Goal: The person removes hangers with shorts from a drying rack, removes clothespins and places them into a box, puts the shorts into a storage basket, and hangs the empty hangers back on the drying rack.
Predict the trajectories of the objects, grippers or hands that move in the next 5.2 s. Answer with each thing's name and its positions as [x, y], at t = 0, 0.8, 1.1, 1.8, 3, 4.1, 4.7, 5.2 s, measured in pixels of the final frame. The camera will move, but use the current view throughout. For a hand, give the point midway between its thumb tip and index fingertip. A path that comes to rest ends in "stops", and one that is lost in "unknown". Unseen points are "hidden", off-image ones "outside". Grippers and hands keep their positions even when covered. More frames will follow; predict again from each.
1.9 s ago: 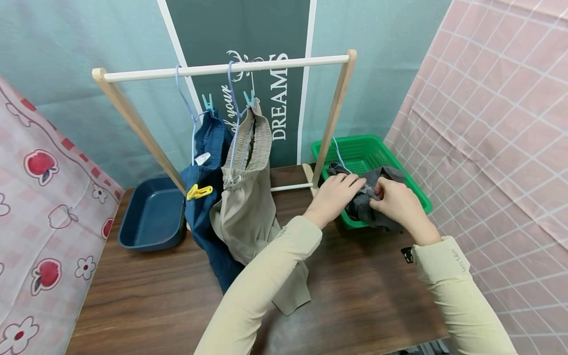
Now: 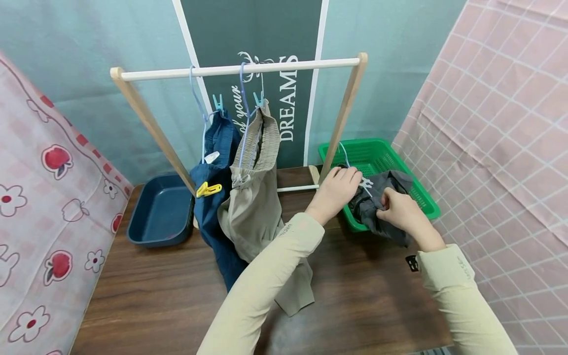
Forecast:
light blue hanger: [350, 169] [369, 170] [372, 170] [373, 171] [372, 171] [370, 172] [368, 172] [372, 170]
gray clothespin: [366, 184] [337, 133] [309, 107] [175, 99] [162, 188] [169, 220] [176, 224] [175, 225]
left hand: [364, 177] [338, 134] [311, 113] [182, 108] [165, 193] [170, 224] [175, 229] [174, 229]
right hand: [389, 210] [400, 201] [401, 201] [400, 201] [399, 200] [398, 201] [395, 201] [398, 196]

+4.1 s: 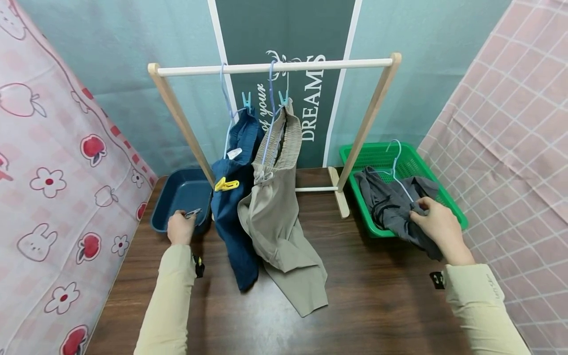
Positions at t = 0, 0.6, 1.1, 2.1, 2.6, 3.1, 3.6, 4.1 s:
dark gray shorts: [394, 205] [393, 204] [392, 204] [393, 202] [395, 203] [400, 200] [408, 200] [418, 203]
light blue hanger: [395, 177] [392, 177] [397, 175] [402, 171] [402, 173] [416, 165] [431, 163] [447, 171]
gray clothespin: [192, 213] [198, 217] [197, 218] [196, 220] stops
left hand: [191, 216] [196, 222] [195, 222] [193, 215] [189, 178] [190, 143] [242, 144] [294, 166]
right hand: [423, 209] [420, 208] [423, 204] [433, 197] [433, 197] [454, 194] [479, 196] [500, 205]

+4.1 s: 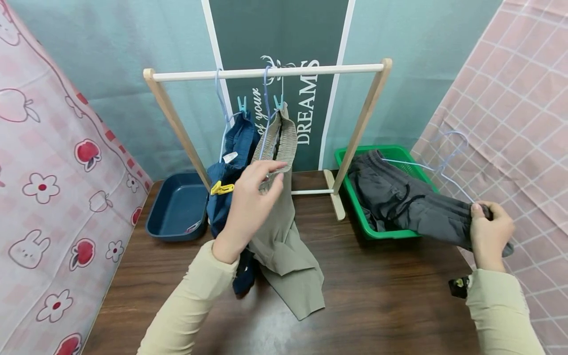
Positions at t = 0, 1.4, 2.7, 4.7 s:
dark gray shorts: [411, 204] [410, 210] [398, 205] [395, 211]
light blue hanger: [438, 173] [412, 188] [383, 186] [393, 186]
left hand: [289, 169] [343, 191] [343, 204] [348, 204]
right hand: [490, 205] [471, 199] [465, 176] [473, 184]

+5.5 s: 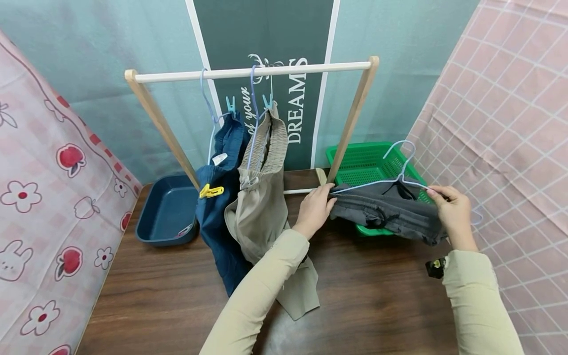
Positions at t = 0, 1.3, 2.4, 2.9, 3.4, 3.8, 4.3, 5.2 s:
dark gray shorts: [389, 211] [380, 201] stops
light blue hanger: [400, 181] [449, 180] [425, 180] [413, 180] [387, 184] [375, 184] [361, 183] [341, 153]
left hand: [343, 192] [341, 140] [160, 107] [155, 119] [161, 112] [161, 113] [165, 117] [164, 117]
right hand: [435, 188] [479, 198] unknown

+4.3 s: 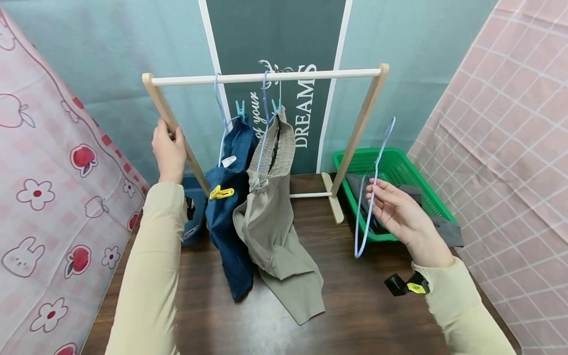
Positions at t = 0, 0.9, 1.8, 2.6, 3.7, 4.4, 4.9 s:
light blue hanger: [371, 187] [354, 157] [357, 137] [352, 140] [350, 133] stops
right hand: [381, 185] [364, 163] [367, 134] [361, 143] [354, 134] [280, 157] [269, 156]

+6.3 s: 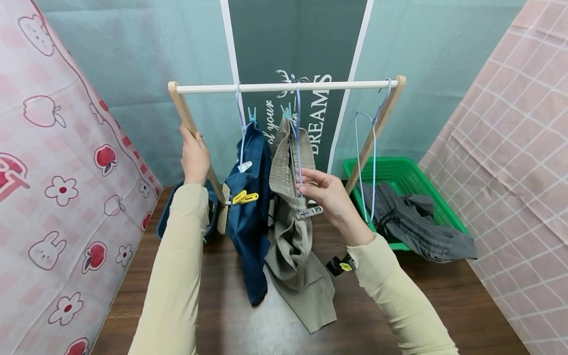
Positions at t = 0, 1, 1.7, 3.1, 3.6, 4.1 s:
khaki shorts: [292, 232] [301, 234] [310, 220] hidden hidden [439, 251]
periwinkle blue hanger: [296, 138] [311, 172] [347, 177] hidden hidden [543, 210]
teal clothespin: [287, 112] [286, 132] [299, 118] hidden hidden [502, 151]
gray clothespin: [309, 212] [333, 229] [370, 243] hidden hidden [545, 290]
right hand: [305, 178] [329, 209] [367, 215] unknown

